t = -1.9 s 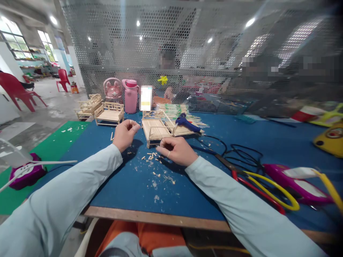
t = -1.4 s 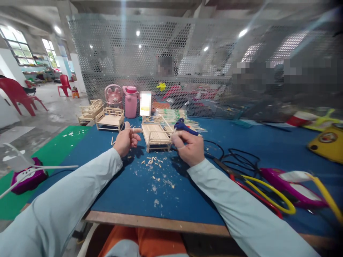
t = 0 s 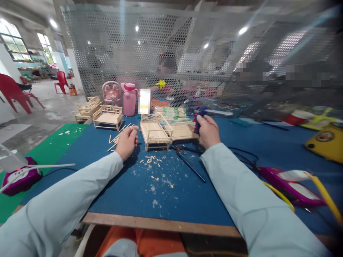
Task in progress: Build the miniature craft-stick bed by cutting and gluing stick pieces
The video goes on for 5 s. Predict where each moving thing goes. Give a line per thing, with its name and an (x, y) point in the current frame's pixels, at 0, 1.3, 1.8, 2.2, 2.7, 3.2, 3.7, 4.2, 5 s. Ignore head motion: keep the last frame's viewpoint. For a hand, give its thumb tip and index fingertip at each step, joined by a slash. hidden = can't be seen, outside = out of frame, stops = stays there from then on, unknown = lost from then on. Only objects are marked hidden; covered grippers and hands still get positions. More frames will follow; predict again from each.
blue hot glue gun: (199, 120) (180, 136) (179, 136) (182, 135) stops
left hand: (139, 129)/(139, 131) (148, 143)/(148, 141) stops
right hand: (196, 116)/(194, 115) (181, 141)/(179, 146) (179, 141)/(175, 141) (182, 141)/(178, 139) (180, 140)/(176, 142) (181, 140)/(177, 141) (183, 140)/(178, 136) stops

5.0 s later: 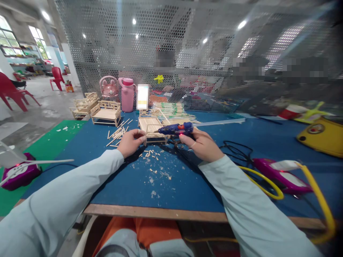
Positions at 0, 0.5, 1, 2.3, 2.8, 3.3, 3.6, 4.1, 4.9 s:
blue hot glue gun: (180, 130) (178, 131) (175, 136) (181, 123) stops
short wooden stick piece: hidden hidden hidden hidden (151, 151) (153, 149) (157, 143) (156, 142) (153, 138)
left hand: (146, 138)/(146, 136) (146, 138)/(146, 137) (145, 138)/(146, 136) (134, 132)/(139, 128) (139, 133)/(141, 128) (139, 132)/(141, 128) (144, 133)/(146, 126) (156, 143)/(155, 139) (151, 136)/(150, 134)
right hand: (179, 135)/(174, 129) (177, 137)/(173, 133) (173, 141)/(169, 136) (184, 127)/(185, 122) (156, 149)/(154, 151) (157, 150)/(155, 151) (159, 145)/(153, 135) (158, 145)/(156, 126) (157, 144)/(155, 137)

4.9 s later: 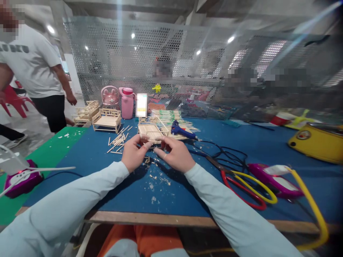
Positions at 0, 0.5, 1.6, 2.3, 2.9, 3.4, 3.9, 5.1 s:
short wooden stick piece: (152, 145) (154, 138) (152, 140) (152, 139) (152, 139) (152, 139) hidden hidden
left hand: (150, 143)/(149, 141) (145, 140)/(144, 135) (145, 143)/(146, 139) (146, 141)/(147, 136) (139, 143)/(139, 134) (134, 131)/(134, 138) (137, 138)/(139, 134) (133, 136)/(138, 133)
right hand: (156, 151)/(154, 143) (156, 139)/(155, 141) (154, 139)/(151, 140) (155, 139)/(151, 140) (159, 142)/(154, 137) (159, 142)/(154, 136) (154, 144)/(148, 134) (188, 133)/(187, 124)

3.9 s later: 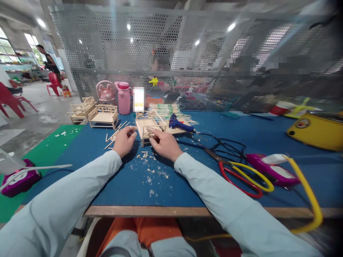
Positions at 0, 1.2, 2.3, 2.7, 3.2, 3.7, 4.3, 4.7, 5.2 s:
blue hot glue gun: (177, 124) (177, 124) (193, 115) (177, 128) (173, 130) (173, 130) (171, 130) (173, 130) (175, 128)
left hand: (135, 133)/(137, 129) (131, 131)/(135, 128) (146, 141)/(143, 137) (145, 141)/(144, 138) (145, 141)/(143, 138) (145, 141)/(143, 138) (145, 141)/(143, 138) (145, 141)/(143, 138) (134, 136)/(139, 131)
right hand: (152, 138)/(146, 128) (186, 126)/(185, 116) (186, 121)/(183, 122) (174, 133)/(169, 132) (172, 136)/(169, 133) stops

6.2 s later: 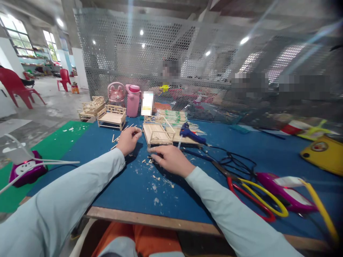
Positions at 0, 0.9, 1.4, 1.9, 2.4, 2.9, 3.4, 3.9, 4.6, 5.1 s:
blue hot glue gun: (189, 133) (189, 133) (189, 133) (189, 133) (189, 133) (186, 132) (202, 126) (188, 136) (179, 138) (178, 137)
short wooden stick piece: hidden (150, 158) (151, 158) (162, 135) (155, 138) (149, 144) stops
left hand: (139, 133)/(141, 133) (139, 134)/(141, 132) (140, 135)/(142, 132) (147, 139)/(148, 135) (154, 138)/(154, 139) (149, 145)/(147, 149) stops
right hand: (152, 156)/(147, 152) (154, 154)/(147, 153) (154, 158)/(153, 159) (163, 137)/(162, 138) (158, 140)/(157, 142) (188, 136)/(188, 132) (196, 125)/(199, 122) (188, 141)/(182, 143) (177, 142)/(175, 147) (177, 142)/(176, 147)

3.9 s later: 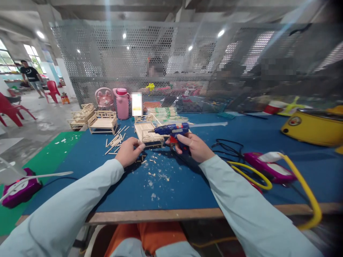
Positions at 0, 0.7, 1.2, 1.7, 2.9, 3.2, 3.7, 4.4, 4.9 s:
blue hot glue gun: (176, 131) (168, 133) (168, 133) (170, 134) (174, 127) stops
short wooden stick piece: (144, 145) (144, 145) (144, 145) (144, 145) (147, 142) (146, 142) (142, 136) stops
left hand: (143, 145)/(141, 149) (144, 145)/(142, 149) (144, 145)/(142, 150) (144, 145)/(142, 148) (146, 141)/(141, 150) (146, 141)/(141, 150) (138, 137)/(141, 135) (141, 139)/(143, 136) (140, 139)/(143, 136)
right hand: (176, 135)/(172, 138) (167, 137)/(167, 143) (166, 137)/(167, 142) (168, 140)/(171, 146) (149, 143)/(151, 143) (149, 144)/(152, 144) (151, 133)/(152, 135) (147, 135)/(149, 136) (147, 137)/(148, 137)

